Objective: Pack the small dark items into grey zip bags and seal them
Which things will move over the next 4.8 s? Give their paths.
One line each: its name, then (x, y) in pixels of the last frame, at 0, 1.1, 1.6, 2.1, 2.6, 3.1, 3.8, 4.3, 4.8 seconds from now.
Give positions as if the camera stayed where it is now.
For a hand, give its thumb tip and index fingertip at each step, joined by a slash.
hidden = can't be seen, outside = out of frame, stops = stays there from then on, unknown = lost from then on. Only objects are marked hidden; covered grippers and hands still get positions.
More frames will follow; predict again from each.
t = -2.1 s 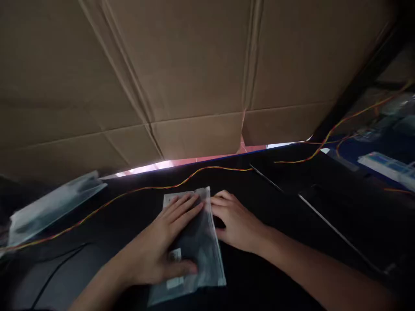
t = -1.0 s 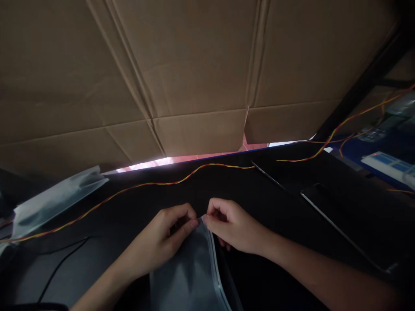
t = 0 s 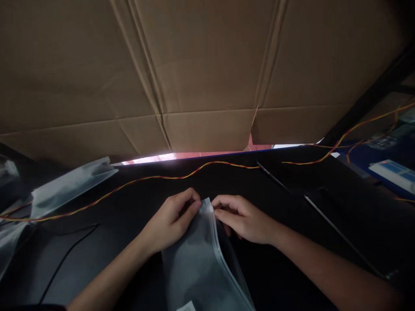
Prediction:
grey translucent zip bag with barcode label: (198, 263) (189, 260) (144, 254) (89, 247) (89, 247) (89, 247) (89, 247) (89, 247) (127, 244)
left hand: (204, 203)/(199, 214) (191, 216)/(201, 206) unknown
right hand: (209, 214)/(211, 221) (218, 197)/(223, 212) (218, 204)/(234, 215) (222, 203)/(222, 207) (216, 218)/(215, 188) (218, 216)/(216, 188) stops

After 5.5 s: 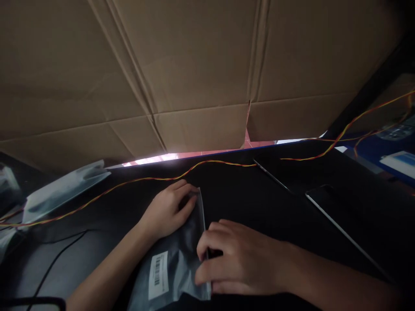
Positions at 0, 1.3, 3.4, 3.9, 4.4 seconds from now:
grey translucent zip bag with barcode label: (174, 255) (210, 237) hidden (99, 222) (99, 222)
small black cloth garment: hidden (210, 243) (219, 206) (213, 207) (212, 212)
left hand: (194, 195)/(200, 194) (226, 292)/(214, 304) unknown
right hand: (206, 290)/(201, 281) (230, 193)/(222, 193) (239, 188)/(238, 180) (230, 195)/(228, 181) (274, 186)/(264, 192)

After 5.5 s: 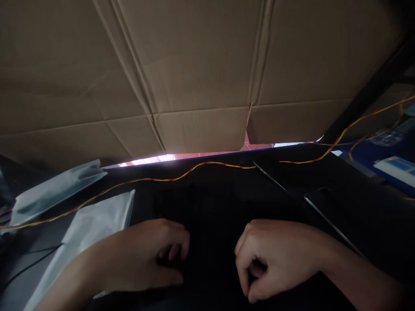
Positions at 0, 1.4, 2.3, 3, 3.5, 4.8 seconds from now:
small black cloth garment: (211, 246) (204, 232) (208, 233) (209, 241) (208, 232) (228, 227)
left hand: (171, 280)/(181, 268) (175, 202)/(184, 192) (191, 212)/(197, 191) (174, 273)/(180, 252) unknown
right hand: (249, 304)/(244, 300) (238, 188)/(228, 176) (232, 196)/(219, 185) (241, 245)/(240, 229) (271, 244)/(266, 244) (266, 221)/(249, 194)

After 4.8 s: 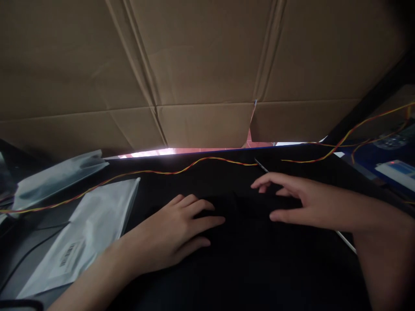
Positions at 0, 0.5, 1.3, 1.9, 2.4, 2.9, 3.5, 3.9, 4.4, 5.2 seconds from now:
grey translucent zip bag with barcode label: (88, 232) (88, 232) (88, 232) (88, 232) (101, 246) (128, 227) (187, 204) (169, 225) (157, 231) (179, 255)
small black cloth garment: (228, 220) (219, 221) (224, 223) (210, 225) (213, 229) (218, 226) (219, 215) (219, 227) (214, 237) (214, 246)
left hand: (207, 238)/(226, 222) (197, 229)/(200, 231) (197, 236)/(206, 234) (189, 211)/(191, 218) (150, 197)/(129, 208) (153, 204)/(163, 190) (172, 205)/(193, 211) (163, 202)/(159, 208) (169, 198)/(160, 210) (210, 232)/(209, 225)
right hand: (267, 216)/(251, 190) (235, 207)/(228, 194) (228, 220)/(234, 213) (237, 205)/(228, 193) (230, 231)/(226, 235) (232, 194)/(240, 205) (214, 228)/(209, 224) (215, 230)/(211, 226) (220, 258)/(201, 224) (215, 267)/(206, 254)

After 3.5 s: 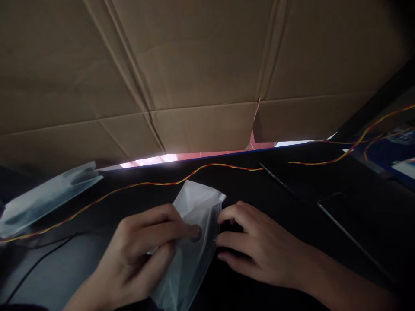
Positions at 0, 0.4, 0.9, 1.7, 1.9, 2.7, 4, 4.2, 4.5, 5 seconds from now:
grey translucent zip bag with barcode label: (188, 242) (168, 269) (154, 278) outside (181, 284) outside outside hidden (226, 309) (201, 282)
small black cloth garment: (227, 238) (227, 252) (222, 263) (223, 276) (222, 253) (217, 255) hidden hidden (209, 272) (202, 255)
left hand: (172, 236)/(196, 243) (160, 231)/(157, 239) (167, 224)/(158, 240) (220, 276)/(216, 254) (206, 233)/(206, 227) (209, 239)/(209, 240) outside/(260, 236) outside/(256, 250) outside/(238, 227) (199, 293)/(217, 208)
right hand: (222, 255)/(215, 249) (224, 258)/(218, 251) (231, 289)/(206, 250) (226, 303)/(214, 287) (228, 246)/(215, 227) (228, 267)/(215, 253) outside/(177, 286) outside/(174, 287) (225, 269)/(192, 255) (230, 248)/(218, 227)

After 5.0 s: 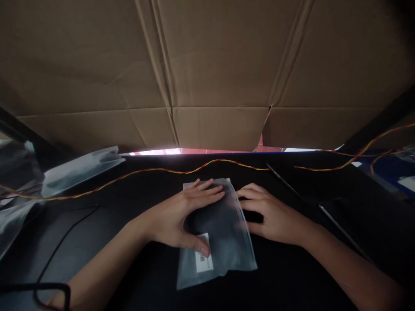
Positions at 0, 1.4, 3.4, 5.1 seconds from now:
grey translucent zip bag with barcode label: (215, 235) (215, 260) (99, 246) hidden
left hand: (206, 258)/(227, 191) (225, 209)/(230, 195) (200, 269)/(206, 258) unknown
right hand: (235, 227)/(225, 210) (238, 200)/(236, 207) (241, 203)/(257, 220) (231, 221)/(226, 192)

